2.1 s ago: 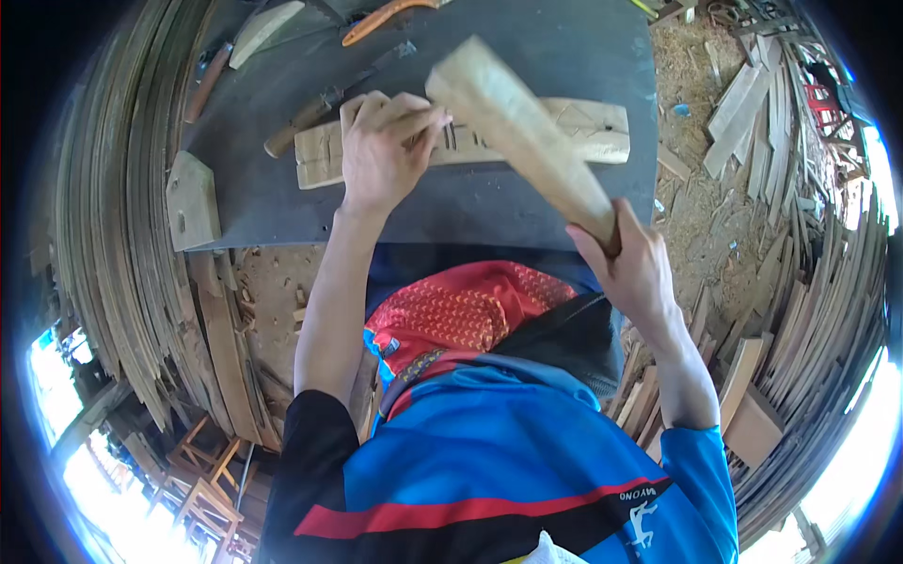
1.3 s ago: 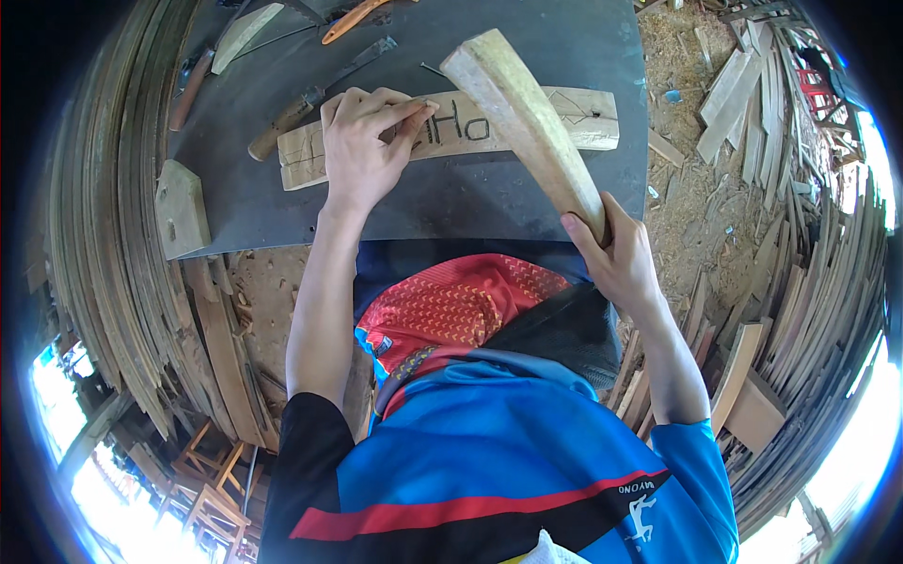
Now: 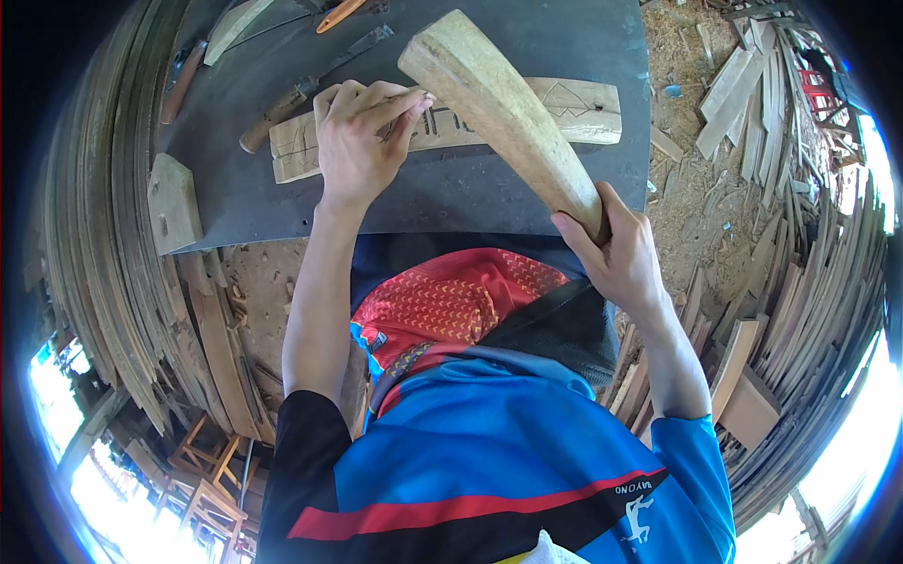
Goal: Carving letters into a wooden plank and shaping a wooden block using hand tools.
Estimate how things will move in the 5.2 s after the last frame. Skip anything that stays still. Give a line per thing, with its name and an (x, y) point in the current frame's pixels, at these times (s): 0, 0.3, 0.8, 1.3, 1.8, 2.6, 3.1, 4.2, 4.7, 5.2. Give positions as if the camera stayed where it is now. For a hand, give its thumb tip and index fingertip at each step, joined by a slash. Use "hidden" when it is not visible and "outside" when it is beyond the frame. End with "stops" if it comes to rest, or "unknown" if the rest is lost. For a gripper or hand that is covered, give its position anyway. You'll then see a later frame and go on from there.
long wooden block mallet: (511, 120) (503, 116) (533, 113) (531, 121) (533, 124) (513, 110) (510, 134) (534, 122) (521, 117) (515, 114)
right hand: (552, 220)/(580, 207) (549, 223)/(580, 205) (561, 222)/(598, 205) (563, 223)/(598, 208) (563, 220)/(590, 217) (553, 226)/(584, 207) (550, 228)/(589, 210) (565, 207)/(594, 203) (560, 213)/(590, 206) (548, 220)/(585, 206)

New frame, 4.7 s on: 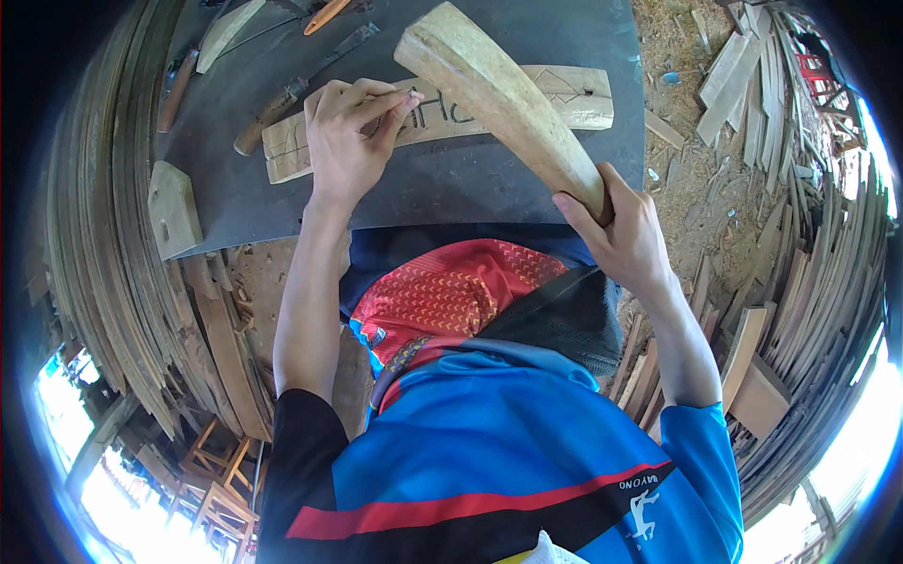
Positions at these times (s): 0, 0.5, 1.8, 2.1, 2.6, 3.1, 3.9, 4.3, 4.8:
long wooden block mallet: (511, 106) (504, 103) (521, 110) (515, 99) (520, 83) (509, 46) (483, 60) (513, 95) (523, 93)
small metal carving blade: (415, 96) (419, 94) (421, 109) (424, 115) (421, 99) (413, 78) (417, 79) stops
wooden plank with drawn letters: (437, 111) (437, 111) (440, 119) (439, 119) (441, 110) (442, 80) (430, 82) stops
left hand: (410, 105)/(409, 97) (407, 111)/(405, 102) (413, 118)/(415, 107) (415, 123)/(417, 108) (406, 106)/(411, 95) (406, 80)/(407, 76) (409, 86)/(406, 79) (412, 96)/(414, 93) (411, 95)/(408, 90)
right hand: (554, 201)/(586, 193) (542, 208)/(581, 193) (555, 189)/(578, 188) (547, 167)/(566, 169) (549, 149)/(559, 150) (534, 103)/(547, 123) (535, 158)/(566, 140) (550, 180)/(586, 167) (559, 184)/(597, 171)

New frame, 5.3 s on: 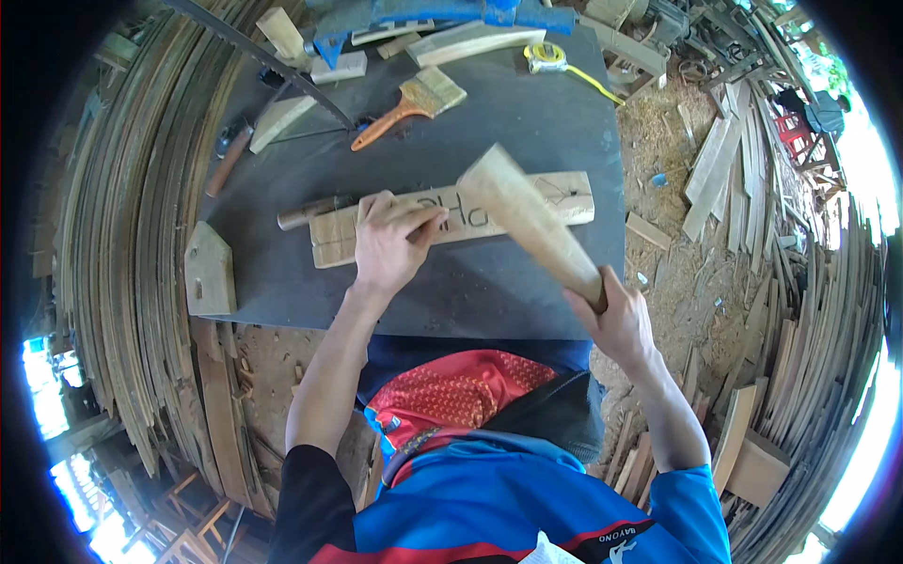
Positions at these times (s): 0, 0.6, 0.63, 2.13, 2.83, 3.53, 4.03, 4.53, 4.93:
long wooden block mallet: (536, 226) (550, 198) (550, 197) (535, 198) (539, 216) (545, 205) (522, 223) (521, 221) (503, 236)
right hand: (564, 296)/(593, 287) (562, 250)/(576, 257) (561, 248)/(575, 255) (551, 261)/(570, 265) (555, 302)/(585, 291) (563, 289)/(582, 286) (544, 287)/(562, 292) (548, 293)/(568, 290) (540, 312)/(565, 300)

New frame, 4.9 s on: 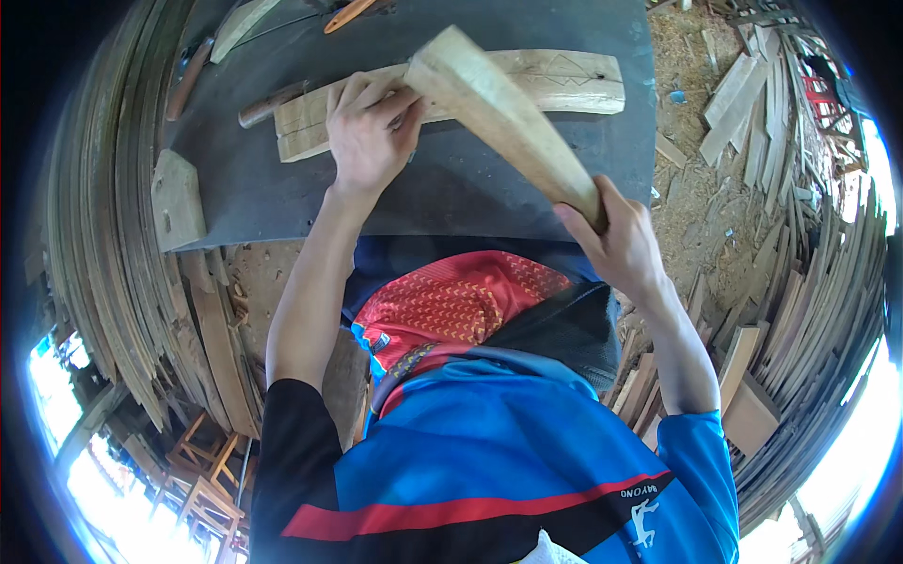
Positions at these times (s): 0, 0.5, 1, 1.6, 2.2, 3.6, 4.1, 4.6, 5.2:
long wooden block mallet: (511, 120) (582, 101) (529, 100) (521, 122) (551, 108) (525, 124) (582, 98) (553, 109) (548, 96)
small metal carving blade: (422, 96) (431, 76) (434, 83) (434, 92) (436, 92) (434, 92) (423, 82) (438, 88) (440, 89)
right hand: (555, 211)/(584, 199) (585, 177)/(589, 192) (563, 200)/(587, 199) (557, 205)/(592, 195) (578, 187)/(595, 200) (567, 209)/(605, 192) (593, 191)/(606, 200) (573, 197)/(590, 204) (571, 203)/(595, 204)

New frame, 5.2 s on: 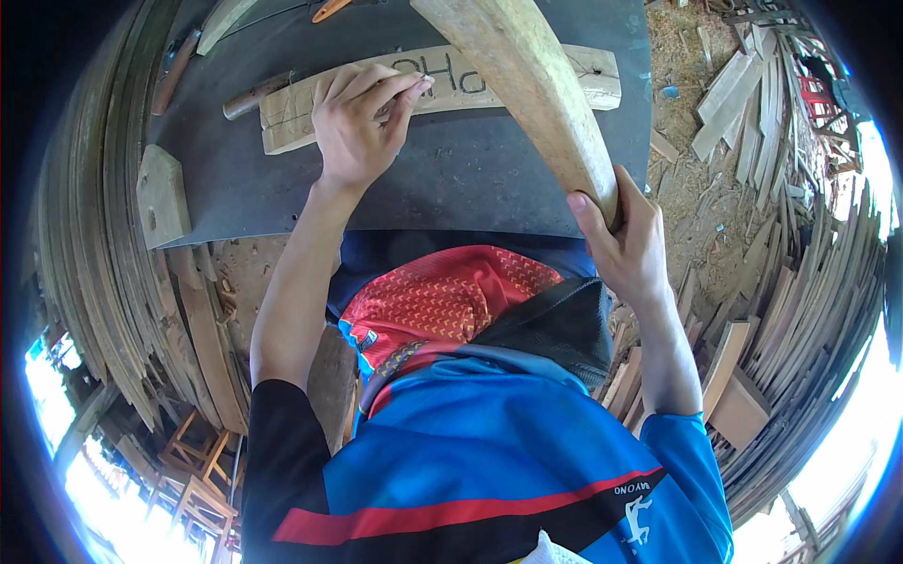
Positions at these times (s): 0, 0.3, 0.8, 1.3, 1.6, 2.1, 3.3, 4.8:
long wooden block mallet: (539, 87) (539, 85) (519, 123) (566, 98) (560, 99) (551, 86) (565, 101) (564, 103)
small metal carving blade: (429, 80) (427, 80) (427, 90) (427, 87) (429, 92) (443, 95) hidden (407, 69)
left hand: (418, 87)/(419, 81) (417, 86)/(413, 80) (422, 95)/(417, 88) (421, 93)/(419, 86) (418, 101)/(421, 89) (435, 106)/(435, 91) (381, 54)/(395, 35) (399, 65)/(396, 58)
right hand: (562, 196)/(586, 197) (561, 197)/(593, 194) (563, 212)/(597, 196) (579, 186)/(603, 193) (573, 173)/(592, 185) (570, 161)/(583, 172) (585, 148)/(582, 183) (579, 136)/(570, 166)

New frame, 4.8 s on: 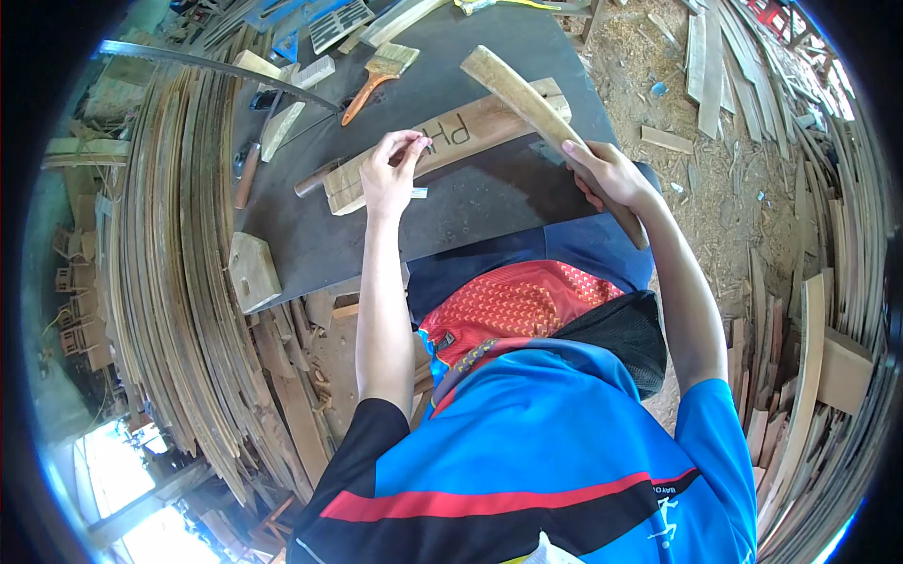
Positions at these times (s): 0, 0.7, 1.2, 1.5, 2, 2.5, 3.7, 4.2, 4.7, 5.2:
long wooden block mallet: (545, 124) (539, 128) (492, 146) (492, 157) (486, 162) (513, 135) (509, 137) (528, 115) (550, 126) (539, 125)
small metal carving blade: (427, 141) (428, 144) (427, 143) (428, 147) (423, 154) (435, 148) (429, 153) (432, 155) (447, 142) (436, 146)
left hand: (421, 139)/(417, 136) (428, 145)/(419, 142) (426, 147)/(420, 144) (424, 148)/(421, 146) (424, 149)/(420, 146) (438, 152)/(433, 145) (449, 166)/(420, 145) (447, 165)/(427, 150) (440, 143)/(444, 141) (432, 145)/(435, 144)
right hand: (564, 141)/(575, 173) (553, 164)/(572, 168) (539, 205)/(568, 198) (538, 214)/(574, 208) (532, 217)/(566, 205) (549, 203)/(581, 204) (550, 182)/(582, 173) (552, 176)/(584, 176) (566, 169)/(586, 168) (559, 173)/(576, 172)

